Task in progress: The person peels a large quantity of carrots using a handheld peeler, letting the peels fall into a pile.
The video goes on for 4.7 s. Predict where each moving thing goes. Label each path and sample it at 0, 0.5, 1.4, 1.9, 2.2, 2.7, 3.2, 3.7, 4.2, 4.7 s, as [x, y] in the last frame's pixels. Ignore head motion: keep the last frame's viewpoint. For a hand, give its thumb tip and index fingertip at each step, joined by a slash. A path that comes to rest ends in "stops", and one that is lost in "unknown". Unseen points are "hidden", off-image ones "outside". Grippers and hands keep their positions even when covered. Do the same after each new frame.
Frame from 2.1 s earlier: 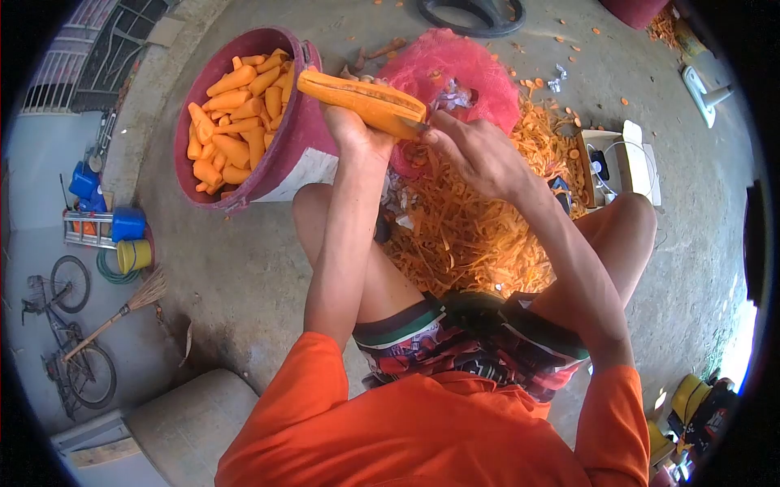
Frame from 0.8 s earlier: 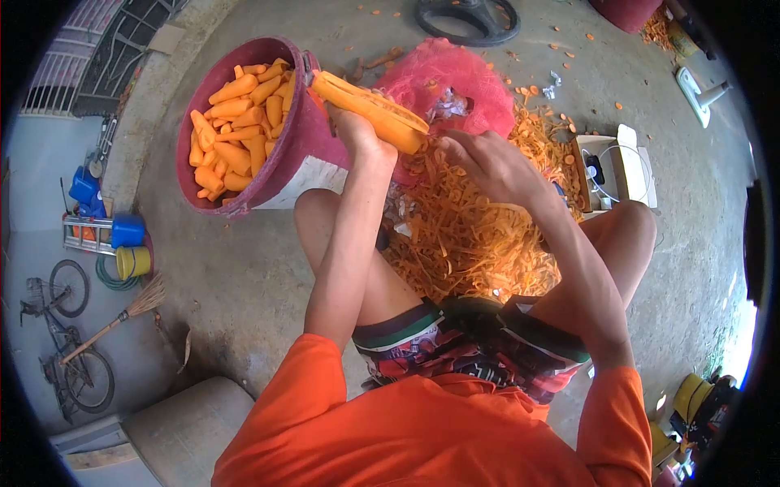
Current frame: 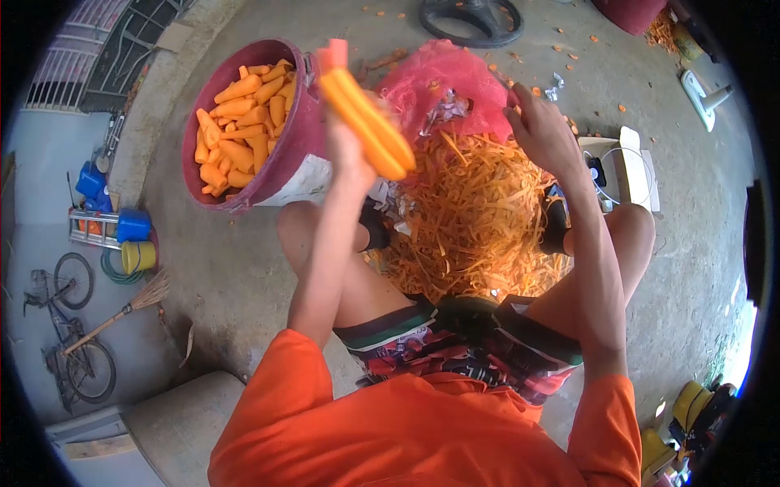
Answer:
long split carrot: [367, 123] [257, 127] stops
thick tapered carrot: hidden hidden hidden hidden hidden hidden [449, 107] [417, 104] [406, 101] [404, 86]
red-handled knife: [513, 102] [517, 69] [464, 108] [568, 99] [566, 104] [582, 123] [576, 113] [501, 84] [449, 93] [444, 85]
orange-red Y-shaped peeler: [331, 58] [318, 62] [509, 98] [571, 127] [564, 120] [578, 133] [576, 141] [509, 109] hidden hidden
left hand: [335, 91]/[369, 104] [316, 82]/[368, 94] [510, 156]/[494, 133] [463, 98]/[462, 97] [468, 95]/[462, 90] [469, 101]/[462, 92] [456, 102]/[454, 99] [408, 89]/[424, 91] [431, 111]/[408, 88] [429, 94]/[404, 77]
right hand: [505, 109]/[515, 103] [508, 80]/[493, 60] [440, 120]/[457, 110] [563, 103]/[580, 108] [571, 114]/[572, 104] [588, 132]/[591, 124] [585, 127]/[583, 113] [514, 99]/[504, 87] [456, 104]/[446, 82] [446, 96]/[449, 79]

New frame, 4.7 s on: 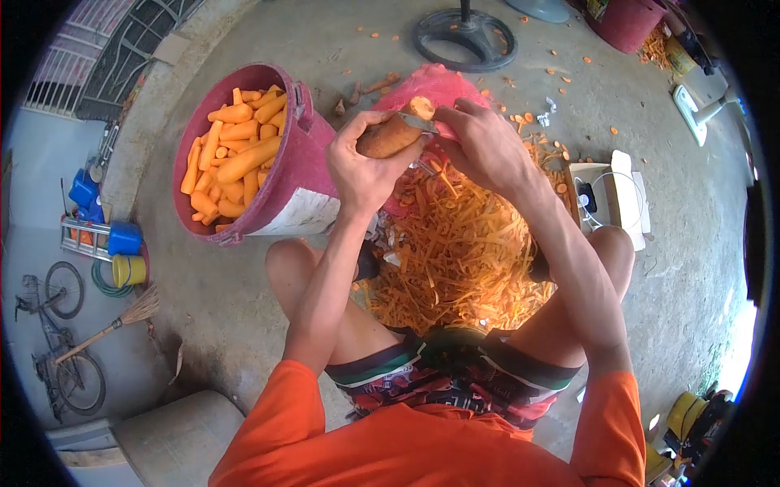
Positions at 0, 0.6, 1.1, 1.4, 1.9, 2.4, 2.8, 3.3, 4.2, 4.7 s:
thick tapered carrot: [395, 130] [383, 145] [416, 163] [418, 170] [413, 166] [414, 186] [408, 190] [399, 185] [401, 184] [405, 195]
red-handled knife: [436, 128] [500, 92] [438, 134] [496, 103] [475, 139] [489, 113] [516, 83] [463, 161] [467, 156] [516, 87]
orange-red Y-shaped peeler: hidden [484, 124] [490, 138] [494, 145] [429, 179] [451, 136] [461, 121] [413, 203] [415, 203] [454, 127]
left hand: [421, 139]/[396, 121] [387, 135]/[381, 115] [409, 137]/[410, 119] [407, 138]/[418, 119] [405, 133]/[432, 129] [406, 151]/[428, 147] [404, 155]/[428, 148] [401, 150]/[422, 143] [401, 152]/[422, 146] [406, 162]/[427, 154]
right hand: [438, 140]/[442, 122] [493, 98]/[503, 96] [447, 141]/[450, 121] [487, 116]/[496, 107] [443, 167]/[428, 143] [457, 140]/[450, 127] [475, 115]/[470, 95] [429, 173]/[419, 163] [429, 174]/[416, 162] [474, 123]/[471, 106]

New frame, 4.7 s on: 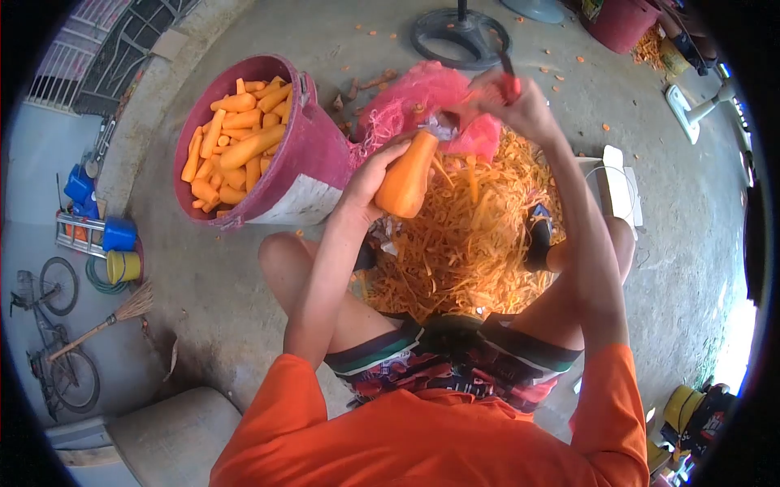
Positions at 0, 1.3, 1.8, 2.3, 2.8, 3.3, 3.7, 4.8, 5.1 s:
red-handled knife: [511, 77] [464, 137] [503, 81] [492, 95] [468, 136] [508, 79] [459, 157] [499, 82] [501, 89]
orange-red Y-shaped peeler: [453, 112] [418, 181] [452, 114] [446, 118] [422, 185] [453, 113] [414, 197] [447, 117] [447, 119]
right hand: [473, 109]/[470, 93] [442, 139]/[435, 120] [462, 117]/[458, 102] [456, 121]/[450, 109] [447, 142]/[438, 129] [466, 111]/[463, 106] [430, 157]/[420, 138] [461, 113]/[455, 102] [462, 128]/[460, 112]

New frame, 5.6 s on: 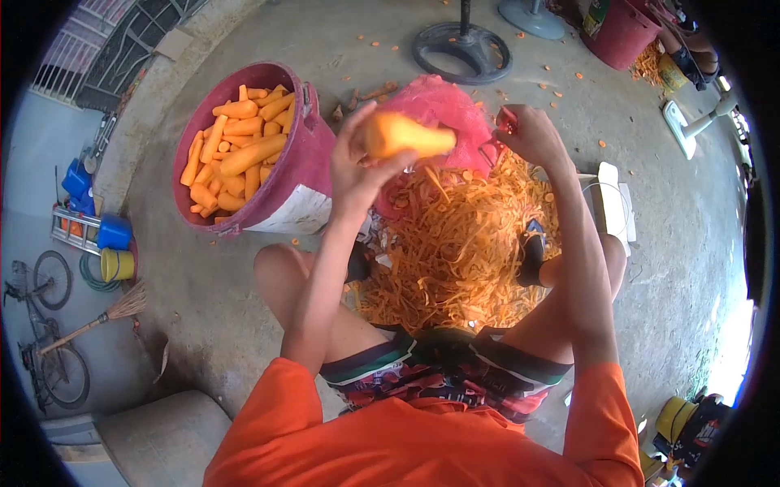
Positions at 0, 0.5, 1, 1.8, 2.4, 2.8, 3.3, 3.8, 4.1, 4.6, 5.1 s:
thick tapered carrot: [406, 136] [409, 150] [403, 148] [399, 157] [407, 172] [399, 172] [408, 196] [275, 116] stops
red-handled knife: [507, 119] [437, 144] [427, 155] [428, 168] [454, 153] [424, 179] [474, 141] [520, 118] [570, 125] [576, 124] [538, 126]
orange-red Y-shaped peeler: [494, 146] [448, 174] [439, 175] [434, 188] [452, 178] [461, 173] [470, 168] [515, 148] [561, 156] [565, 135] [544, 152]
left hand: [412, 154]/[384, 110] [438, 164]/[419, 129] [428, 161]/[417, 140] [418, 184]/[420, 161] [417, 199]/[412, 178] [406, 199]/[401, 177] [405, 224]/[407, 188] [392, 146]/[406, 148] [450, 141]/[451, 142] [437, 123]/[441, 118] [441, 134]/[439, 143]
right hand: [501, 134]/[510, 124] [450, 151]/[444, 133] [443, 161]/[436, 140] [440, 171]/[437, 154] [454, 163]/[457, 151] [432, 178]/[432, 160] [464, 162]/[468, 147] [506, 139]/[518, 127] [556, 142]/[565, 135] [567, 135]/[570, 111] [543, 139]/[548, 128]

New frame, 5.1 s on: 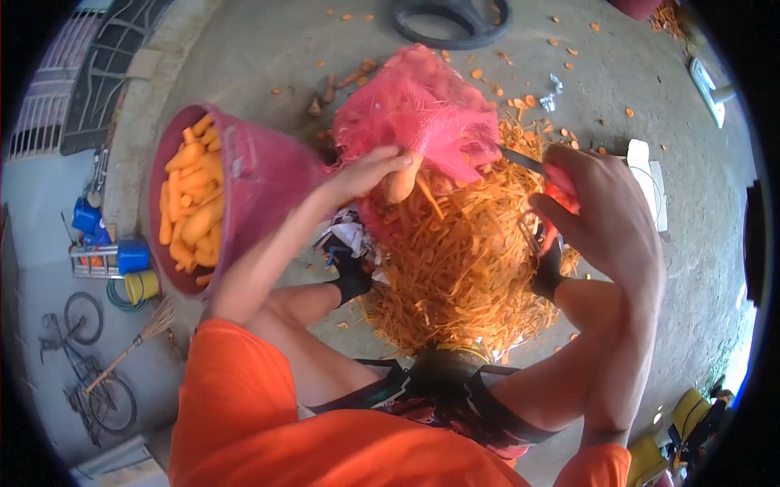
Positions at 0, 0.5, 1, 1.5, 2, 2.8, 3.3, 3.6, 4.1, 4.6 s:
small carrot: [403, 178] [325, 266] [289, 314] [352, 267] [344, 275] [346, 285] [324, 285] [328, 288] stops
red-handled knife: [545, 170] [365, 240] [454, 141] [387, 269] [456, 174] [452, 193] [353, 325] [368, 296] [419, 224] [472, 166]
orange-red Y-shaped peeler: [551, 219] [381, 284] [446, 202] [342, 307] [393, 232] [395, 231] [323, 344] [333, 326] [358, 261] [417, 184]
left hand: [411, 157]/[415, 161] [329, 267]/[335, 241] [263, 317]/[286, 261] [322, 230]/[347, 226] [323, 238]/[348, 239] [327, 253]/[348, 250] [300, 233]/[329, 235] [308, 240]/[331, 243] [312, 244]/[333, 241] [315, 247]/[336, 251]
right hand: [552, 195]/[561, 174] [386, 255]/[380, 233] [440, 167]/[452, 160] [335, 293]/[338, 268] [367, 212]/[377, 185] [367, 221]/[375, 192] [305, 342]/[300, 323] [322, 287]/[320, 259] [328, 258]/[338, 233] [372, 190]/[394, 161]

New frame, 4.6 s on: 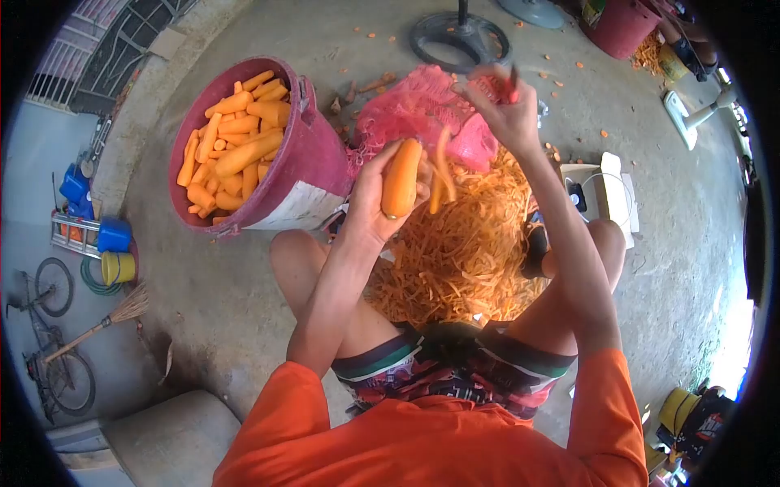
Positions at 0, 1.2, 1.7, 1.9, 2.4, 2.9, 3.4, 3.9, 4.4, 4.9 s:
small carrot: [401, 178] [404, 174] [404, 179] [403, 183] [404, 177] [407, 178] [380, 142] [401, 144] [216, 127] [216, 127]
red-handled knife: [513, 85] [506, 98] [503, 90] [465, 163] [491, 134] [516, 77] [465, 117] [428, 147] [497, 101] [560, 94]
orange-red Y-shaped peeler: [483, 95] [458, 123] [460, 111] [414, 187] [440, 152] [480, 95] [479, 148] [434, 180] [489, 139] [552, 131]
left hand: [395, 143]/[414, 145] [396, 135]/[415, 139] [403, 140]/[424, 142] [392, 137]/[414, 143] [394, 136]/[414, 138] [399, 138]/[423, 141] [374, 129]/[383, 124] [416, 151]/[391, 131] [250, 152]/[271, 126] [429, 142]/[425, 134]
right hand: [457, 94]/[469, 83] [441, 117]/[448, 102] [444, 95]/[457, 86] [429, 133]/[438, 121] [434, 143]/[434, 132] [470, 77]/[475, 74] [464, 139]/[476, 129] [428, 150]/[429, 132] [483, 122]/[501, 110] [546, 115]/[558, 109]

